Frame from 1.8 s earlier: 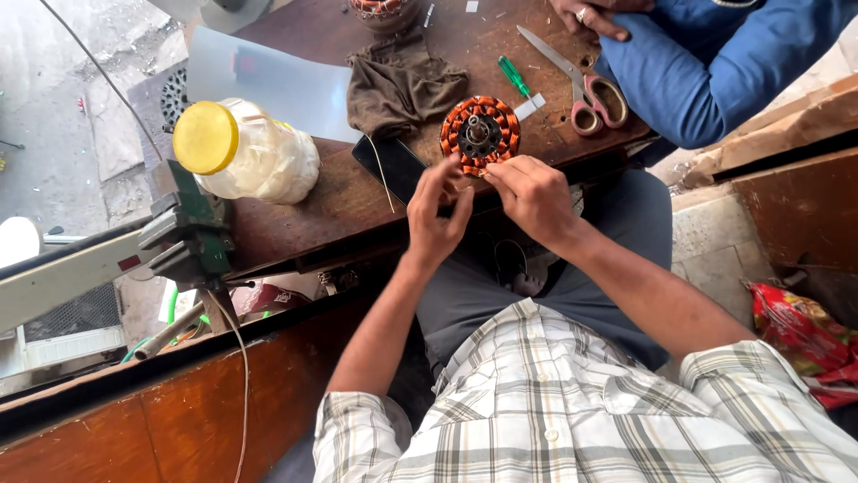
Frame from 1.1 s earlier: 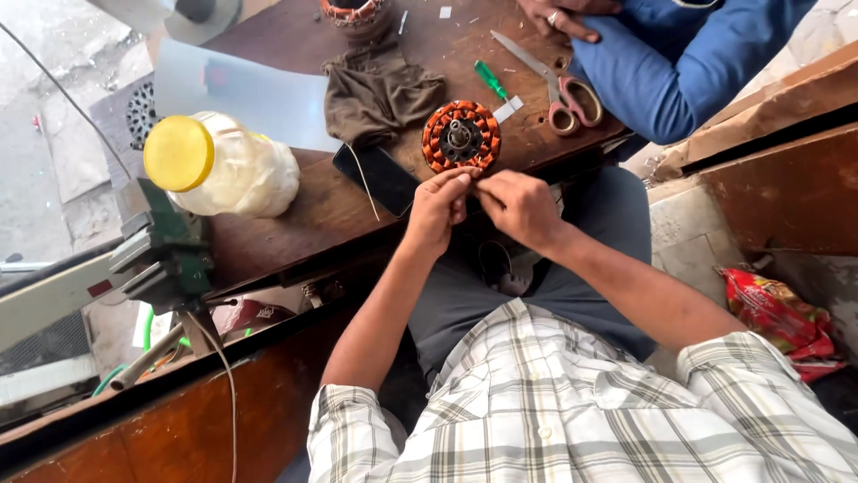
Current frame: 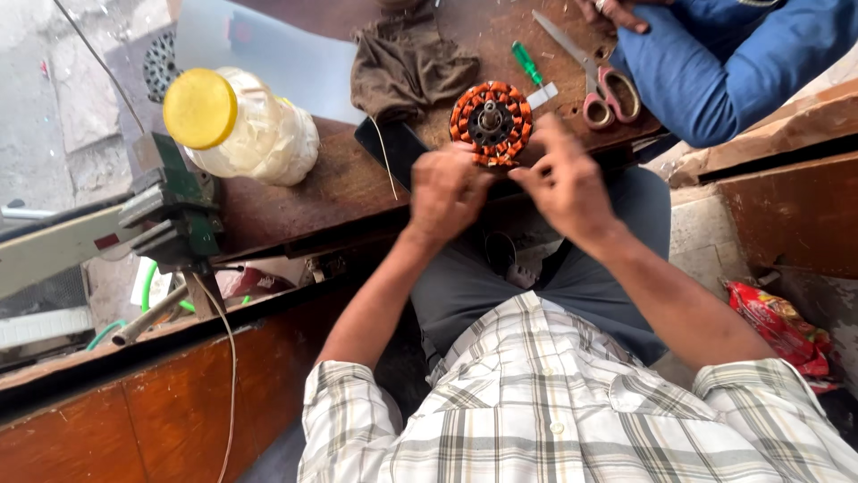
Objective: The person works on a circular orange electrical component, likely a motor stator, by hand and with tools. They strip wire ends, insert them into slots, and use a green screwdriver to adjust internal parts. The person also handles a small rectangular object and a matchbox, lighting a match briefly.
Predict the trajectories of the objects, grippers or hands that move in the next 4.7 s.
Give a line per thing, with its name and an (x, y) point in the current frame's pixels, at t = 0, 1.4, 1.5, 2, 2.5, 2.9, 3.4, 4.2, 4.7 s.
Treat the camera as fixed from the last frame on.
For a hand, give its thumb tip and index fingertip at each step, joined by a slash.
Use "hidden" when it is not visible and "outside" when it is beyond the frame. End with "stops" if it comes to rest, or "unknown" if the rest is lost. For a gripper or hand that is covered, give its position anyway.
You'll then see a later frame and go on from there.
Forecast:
small matchbox: hidden hidden hidden hidden hidden hidden hidden (502, 165) (606, 191)
wooden desk drawer: hidden (572, 168) (553, 176) (505, 182) (512, 200) (512, 200) (514, 202) (468, 206) (485, 196)
left hand: (484, 176)/(467, 156) (371, 164)/(352, 155) (363, 171)/(339, 161) (357, 147)/(341, 139) (360, 149)/(353, 144) (357, 142)/(351, 138) (355, 162)/(349, 156) (335, 216)/(309, 216) (413, 230)/(398, 221)
right hand: (522, 168)/(537, 135) (568, 165)/(575, 166) (559, 166)/(562, 164) (536, 164)/(568, 174) (488, 223)/(501, 212) (494, 218)/(505, 209) (496, 215)/(501, 210) (504, 158)/(504, 165) (594, 177)/(609, 163)

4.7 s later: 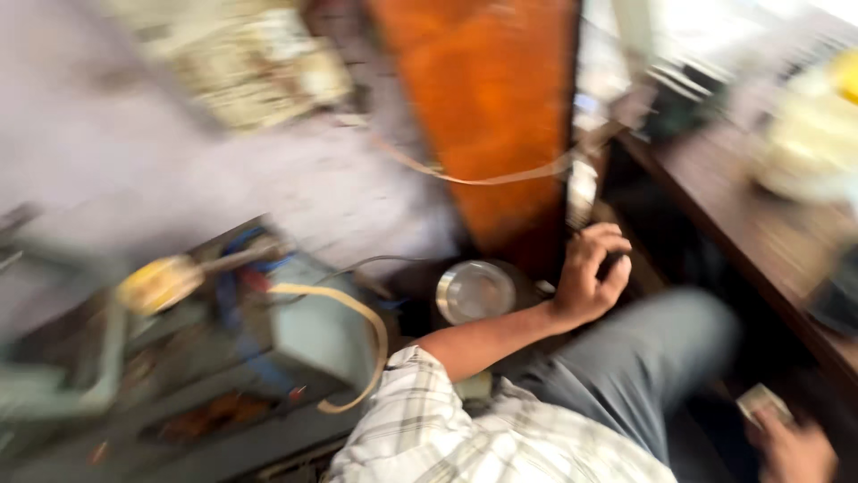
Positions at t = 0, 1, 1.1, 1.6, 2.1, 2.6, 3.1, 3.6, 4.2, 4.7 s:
small matchbox: (763, 405) (641, 342) (640, 350) (637, 344) (670, 355) (674, 328) (676, 326) (717, 330) (716, 310) (704, 303)
wooden desk drawer: (660, 301) (739, 311) stops
left hand: (627, 261)/(623, 243) (637, 314)/(655, 333) (646, 321)/(660, 339) (639, 315)/(659, 324) (675, 332)/(679, 346) (664, 312)/(663, 325) (671, 299)/(668, 309) (706, 306)/(699, 303) (703, 295)/(693, 295) (687, 276)/(680, 288)
right hand: (765, 383)/(788, 388) (809, 397)/(794, 398) (767, 400)/(754, 402) (695, 408)/(683, 409) (827, 431)/(828, 429) (675, 346)/(685, 334) (679, 333)/(697, 316) (722, 338)/(754, 325) (721, 326)/(758, 315) (706, 325)/(739, 313)

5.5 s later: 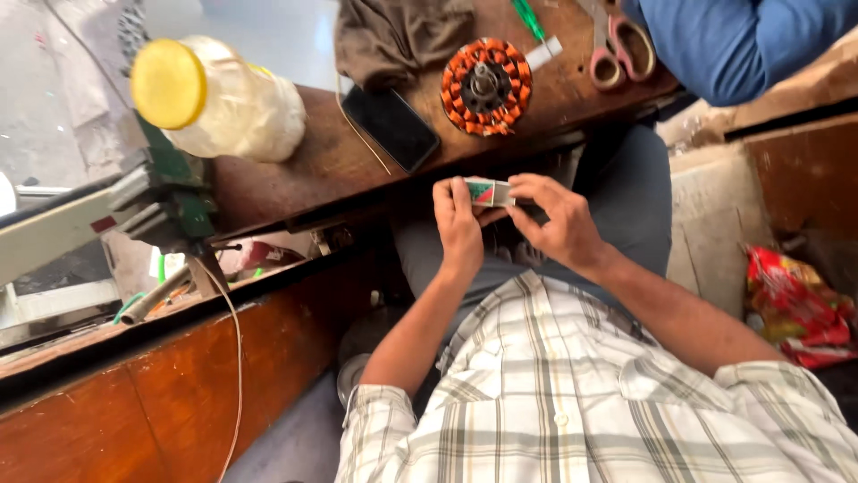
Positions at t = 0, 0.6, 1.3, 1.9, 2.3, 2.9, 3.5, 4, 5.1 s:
small matchbox: (488, 193) (480, 185) (489, 188) (496, 192) (498, 194) (504, 196) (522, 203) (517, 206) (508, 201)
matchstick: hidden hidden hidden hidden hidden (531, 208) hidden hidden (544, 177)
left hand: (456, 179)/(467, 183) (461, 183)/(466, 186) (455, 174)/(465, 182) (465, 175)/(472, 183) (473, 179)/(474, 185) (475, 174)/(477, 179) (525, 201)/(519, 177) (532, 222)/(517, 189) (500, 195)/(506, 202)
right hand: (510, 207)/(515, 188) (502, 193)/(504, 177) (522, 194)/(524, 188) (550, 215)/(551, 195) (509, 216)/(510, 204) (533, 219)/(537, 214) (551, 214)/(549, 194) (553, 206)/(546, 194) (550, 180)/(543, 176)

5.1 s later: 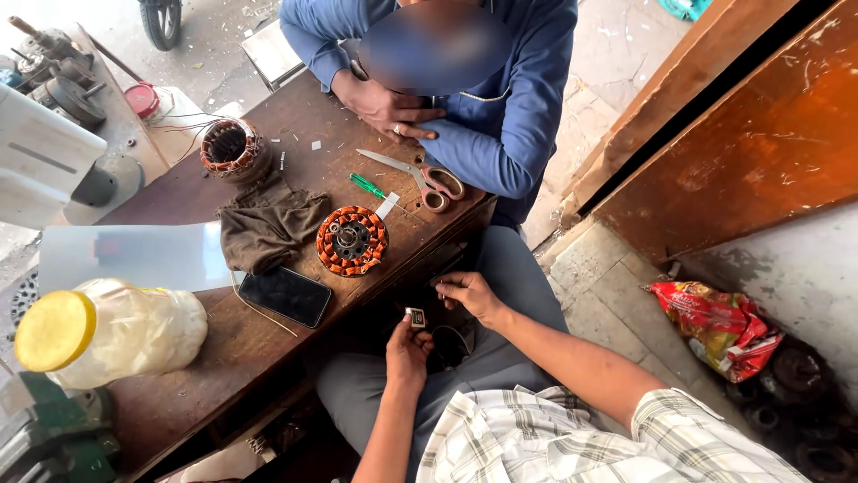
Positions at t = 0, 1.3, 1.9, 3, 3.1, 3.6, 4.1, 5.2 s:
small matchbox: (416, 318) (417, 312) (427, 313) (537, 467) (473, 415) (379, 340) (390, 337) (392, 326)
matchstick: (436, 286) hidden hidden hidden hidden hidden hidden (403, 322)
left hand: (406, 316)/(416, 320) (407, 313)/(417, 310) (424, 318)/(426, 301) outside outside/(524, 440) (370, 344)/(378, 329) (374, 324)/(387, 320) (386, 319)/(396, 308)
right hand: (440, 286)/(435, 286) (437, 304)/(432, 304) (474, 241)/(466, 241) (429, 310)/(425, 311) (431, 315)/(428, 315) (413, 307)/(409, 302) (329, 294)/(320, 278) (409, 324)/(409, 321)

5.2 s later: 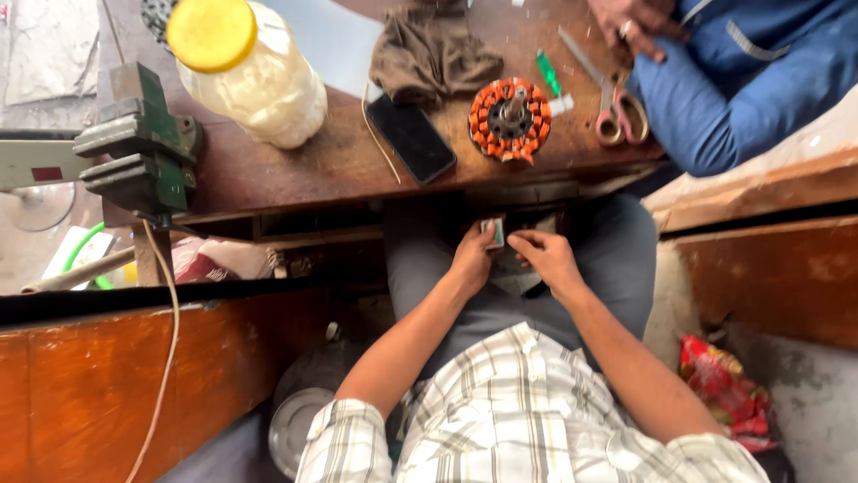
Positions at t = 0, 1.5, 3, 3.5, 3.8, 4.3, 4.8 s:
small matchbox: (492, 233) (510, 241) (504, 249) (520, 236) (518, 217) (511, 195) (426, 149)
matchstick: (509, 236) hidden hidden hidden (571, 200) (556, 186) (544, 158)
left hand: (494, 224)/(503, 221) (515, 226)/(520, 223) (501, 231)/(512, 226) (499, 231)/(509, 222) (489, 217)/(501, 207) (477, 197)/(483, 183) (511, 122)/(528, 114)
right hand: (517, 241)/(514, 239) (527, 238)/(527, 228) (515, 253)/(510, 233) (538, 242)/(535, 224) (579, 201)/(583, 196) (567, 185)/(570, 175) (561, 157)/(558, 143)

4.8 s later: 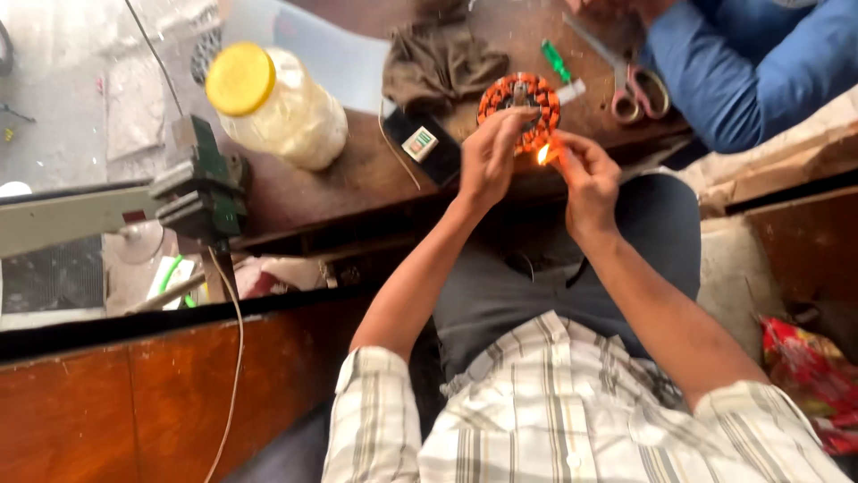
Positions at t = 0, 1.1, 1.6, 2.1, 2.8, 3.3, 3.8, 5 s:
matchstick: (550, 154) (544, 165) (545, 165) (544, 161) hidden hidden (534, 166) hidden
left hand: (509, 122)/(527, 113) (528, 129)/(566, 138) (531, 128)/(567, 136) (530, 127)/(567, 136) (529, 132)/(564, 138) (529, 131)/(563, 137) (532, 132)/(565, 138) (537, 135)/(565, 146)
right hand: (567, 152)/(562, 139) (559, 159)/(557, 146) (561, 160)/(559, 148) (561, 159)/(559, 147) (550, 160)/(546, 148) (547, 157)/(542, 146) (547, 156)/(543, 146) (551, 166)/(550, 158)

